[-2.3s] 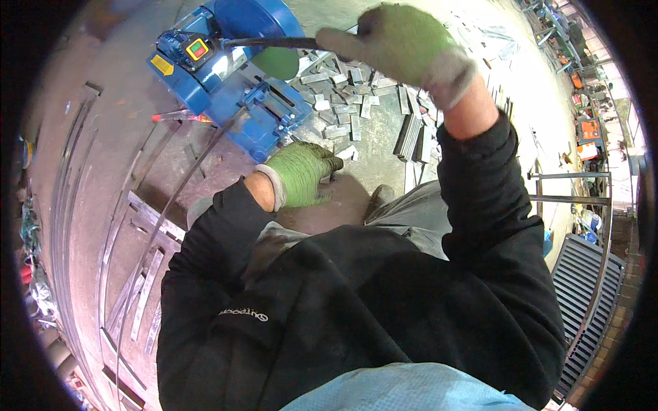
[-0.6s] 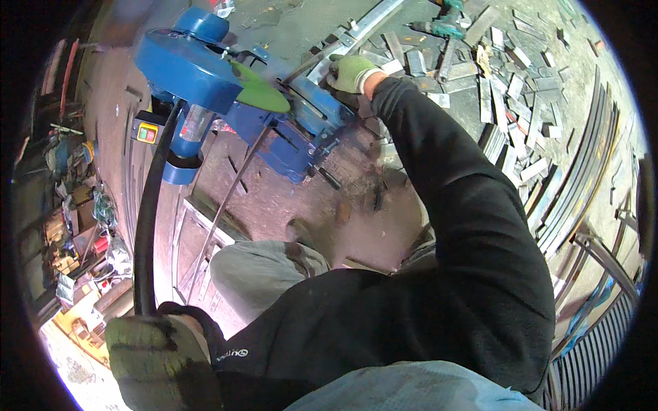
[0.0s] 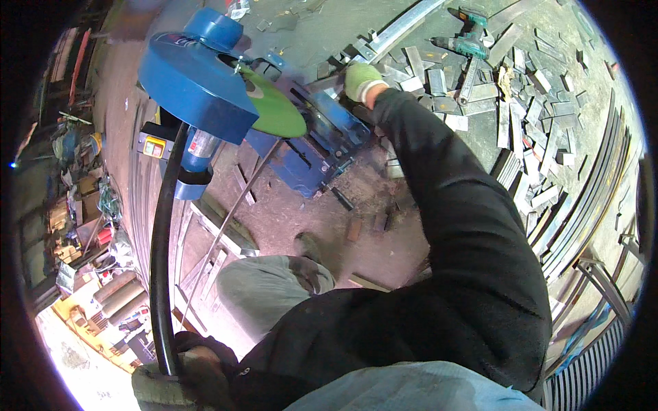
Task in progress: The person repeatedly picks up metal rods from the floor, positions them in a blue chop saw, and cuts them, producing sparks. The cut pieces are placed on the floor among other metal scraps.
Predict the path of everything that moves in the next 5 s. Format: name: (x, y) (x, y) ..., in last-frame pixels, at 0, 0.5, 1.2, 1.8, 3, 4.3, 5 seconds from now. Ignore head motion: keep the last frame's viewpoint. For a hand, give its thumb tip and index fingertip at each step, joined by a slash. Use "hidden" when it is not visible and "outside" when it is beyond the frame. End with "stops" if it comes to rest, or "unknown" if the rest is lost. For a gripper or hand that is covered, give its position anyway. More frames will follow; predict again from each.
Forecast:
blue chop saw with black lever handle: (200, 108) (260, 160) (261, 183) (251, 158) (249, 145) (162, 206) (201, 144)
short flat steel piece: (327, 82) (466, 120) (529, 180) (483, 176) (500, 161) hidden hidden
left hand: outside outside (135, 398)/(146, 374) (132, 347)/(103, 345) (116, 379)/(124, 356) (179, 330)/(145, 348) (242, 221)/(231, 212)
right hand: (346, 84)/(350, 79) (447, 144)/(462, 141) (562, 172)/(545, 155) (482, 176)/(479, 179) (491, 174)/(489, 170) (420, 309)/(428, 285) (417, 232)/(429, 224)

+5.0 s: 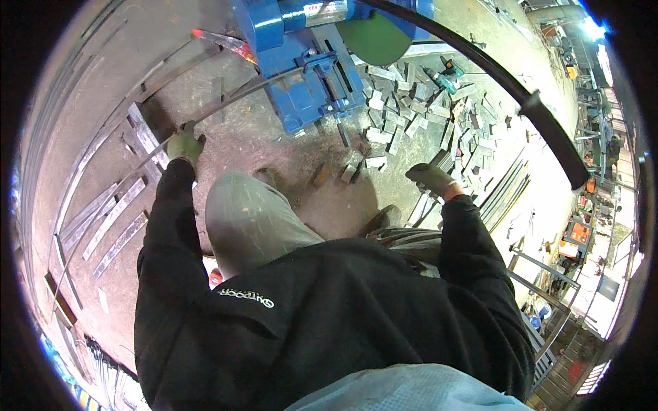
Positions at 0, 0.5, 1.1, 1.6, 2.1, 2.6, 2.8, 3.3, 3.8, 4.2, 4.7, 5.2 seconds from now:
long flat steel bar: (170, 140) (201, 122) (205, 121) (209, 120) (222, 110) (195, 129) (194, 127) (207, 115) (219, 106) (221, 104) (222, 105) (225, 108)
left hand: (202, 136)/(193, 122) (204, 124)/(197, 127) (205, 123)/(198, 128) (207, 123)/(200, 127) (226, 113)/(217, 115) (195, 133)/(188, 133) (192, 131)/(185, 132) (205, 122)/(199, 121) (219, 112)/(213, 111) stops
right hand: (407, 173)/(408, 174) (386, 124)/(391, 126) (324, 155)/(343, 135) (329, 160)/(342, 141) (327, 162)/(341, 142) (370, 190)/(385, 176) (383, 206)/(398, 194) (368, 206)/(382, 191) (370, 208)/(383, 194) (367, 208)/(381, 193) (343, 184)/(353, 173) (319, 140)/(336, 138)

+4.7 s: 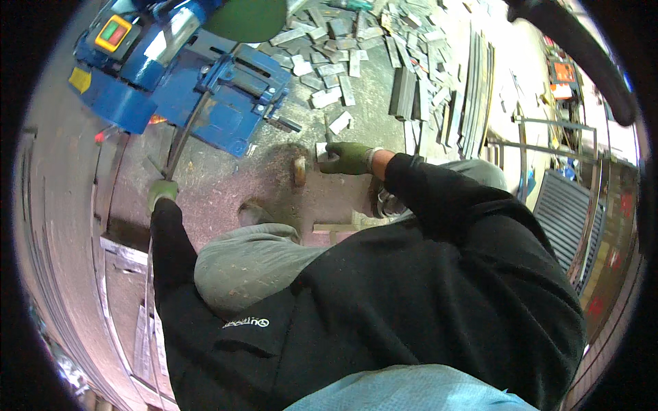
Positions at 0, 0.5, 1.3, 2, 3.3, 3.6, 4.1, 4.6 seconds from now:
blue chop saw with black lever handle: (175, 31) (175, 31) (175, 31) (175, 31) (243, 24) (201, 32) (190, 41) (196, 42)
long flat steel bar: (168, 177) (171, 177) (168, 175) (149, 251) stops
left hand: (172, 183)/(168, 185) (173, 183)/(168, 186) (172, 183)/(158, 180) (207, 147)/(148, 70) (447, 150)/(475, 105) (426, 176)/(458, 131) (414, 191)/(435, 156) (410, 198)/(428, 161)
right hand: (322, 172)/(325, 151) (272, 144)/(287, 128) (346, 151)/(346, 126) (355, 217)/(338, 185) (498, 121)/(464, 108) (502, 119)/(450, 122) (438, 125)/(420, 135) (423, 135)/(413, 139)

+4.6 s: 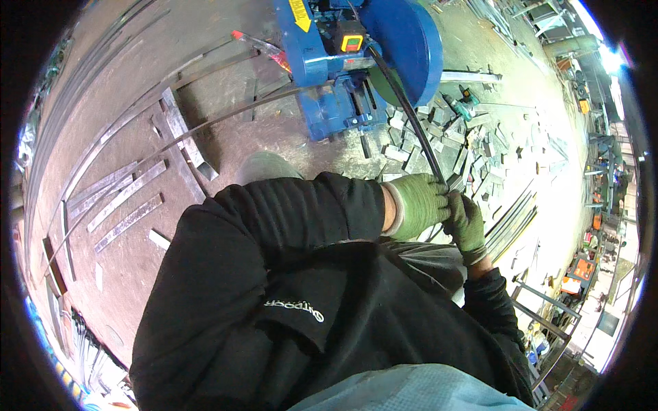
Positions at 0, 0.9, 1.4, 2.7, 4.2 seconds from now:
left hand: (421, 226)/(446, 211) (410, 222)/(411, 211) (405, 224)/(406, 213) (397, 226)/(408, 213) (391, 223)/(404, 212)
right hand: (453, 193)/(442, 199) (447, 203)/(441, 208) (445, 203)/(438, 208) (435, 206)/(430, 204) (424, 206)/(426, 210)

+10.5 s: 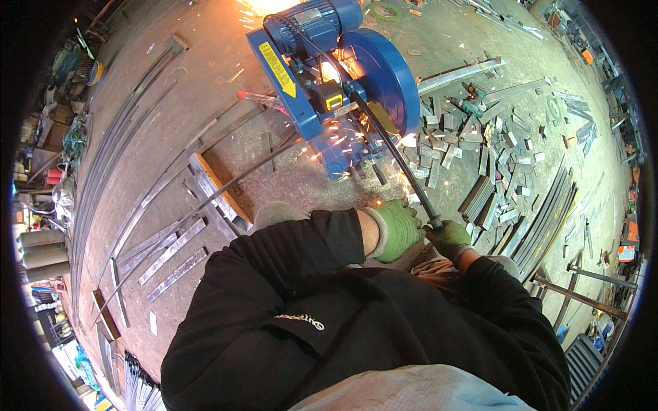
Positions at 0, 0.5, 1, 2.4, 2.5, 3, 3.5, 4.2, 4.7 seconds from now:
blue chop saw with black lever handle: (344, 79) (345, 80) (344, 81) (341, 60) (349, 58) (472, 74) (537, 100) (425, 46) (406, 43)
short flat steel piece: hidden hidden hidden hidden hidden hidden (542, 127) (440, 81) (433, 79)
left hand: (394, 250)/(416, 233) (394, 250)/(417, 231) (394, 250)/(417, 231) (386, 247)/(404, 231) (388, 242)/(408, 224) (428, 172)/(447, 149) (562, 143)/(528, 108) (571, 157)/(544, 127) (574, 151)/(551, 121)
right hand: (423, 229)/(436, 235) (423, 229)/(436, 236) (423, 229)/(436, 237) (466, 114)/(491, 119) (464, 75)/(490, 81) (557, 104)/(507, 81) (451, 132)/(448, 139) (392, 104)/(388, 95) (391, 101)/(391, 101)

